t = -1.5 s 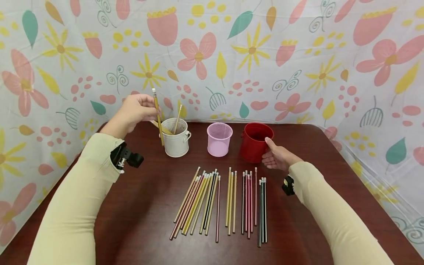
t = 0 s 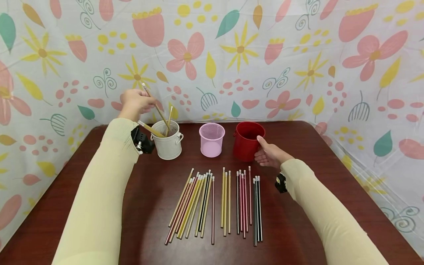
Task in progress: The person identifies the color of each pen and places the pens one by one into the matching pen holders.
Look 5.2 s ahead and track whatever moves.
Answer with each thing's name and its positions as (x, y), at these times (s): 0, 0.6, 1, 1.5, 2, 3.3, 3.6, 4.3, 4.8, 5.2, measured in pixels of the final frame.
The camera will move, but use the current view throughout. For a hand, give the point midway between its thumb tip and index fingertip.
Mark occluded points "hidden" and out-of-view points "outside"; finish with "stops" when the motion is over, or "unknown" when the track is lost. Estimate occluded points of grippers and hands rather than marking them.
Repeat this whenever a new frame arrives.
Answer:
yellow pencil: (156, 107) (159, 124) (159, 126) (157, 129) (154, 131) hidden hidden hidden hidden hidden
yellow pencil: (181, 197) (181, 197) (181, 197) (181, 197) (181, 197) hidden (178, 196) (179, 188) (180, 161) (166, 136)
left hand: (161, 101) (167, 121) (166, 125) (162, 126) (160, 132) unknown

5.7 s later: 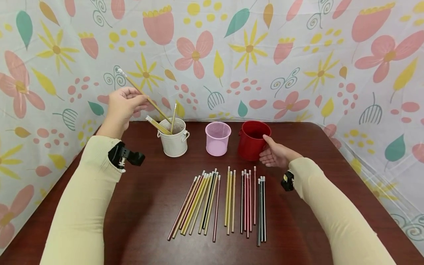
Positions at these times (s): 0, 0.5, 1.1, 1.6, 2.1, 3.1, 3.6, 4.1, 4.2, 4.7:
yellow pencil: (145, 96) (148, 101) (151, 101) (155, 112) (159, 117) (160, 127) hidden hidden hidden hidden
left hand: (153, 96) (156, 101) (158, 100) (162, 111) (166, 118) (165, 131) (180, 152) (195, 184) (197, 186) (197, 187)

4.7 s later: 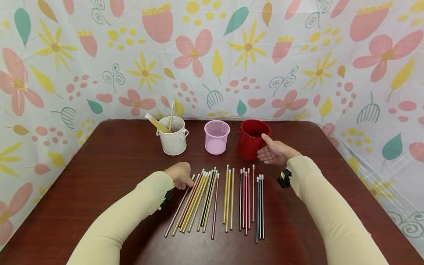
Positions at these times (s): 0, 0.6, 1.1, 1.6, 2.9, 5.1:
red pencil: (180, 205) (181, 179) (192, 154) (190, 118) (211, 128) (206, 134)
left hand: (196, 185) (200, 169) (203, 141) (191, 108) (217, 121) (201, 184)

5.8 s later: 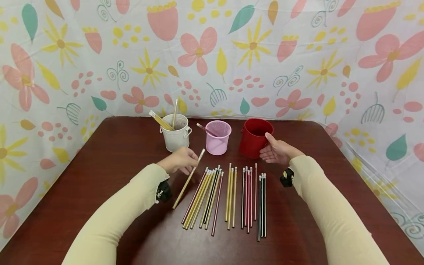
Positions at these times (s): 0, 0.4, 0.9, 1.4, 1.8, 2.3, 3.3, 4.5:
yellow pencil: (189, 178) (187, 141) (163, 108) (159, 98) (167, 109) (172, 119) (163, 125) hidden
left hand: (204, 165) (191, 134) (163, 97) (162, 86) (171, 99) (177, 115) (172, 128) unknown

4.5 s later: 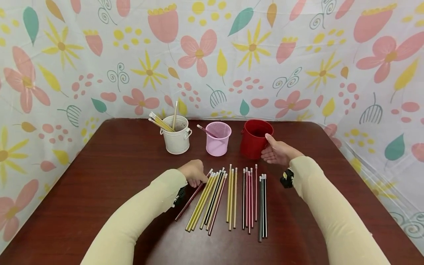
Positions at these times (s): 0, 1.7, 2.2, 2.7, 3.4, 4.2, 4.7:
red pencil: hidden (212, 108) (216, 118) (217, 133) (209, 129) stops
yellow pencil: (199, 201) (199, 201) (199, 201) (199, 201) (199, 201) (199, 200) (194, 174)

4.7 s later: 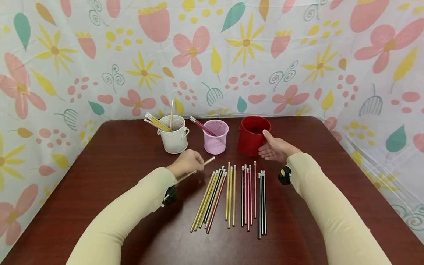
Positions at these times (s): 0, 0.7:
yellow pencil: (191, 173) (181, 119)
left hand: (209, 168) (195, 109)

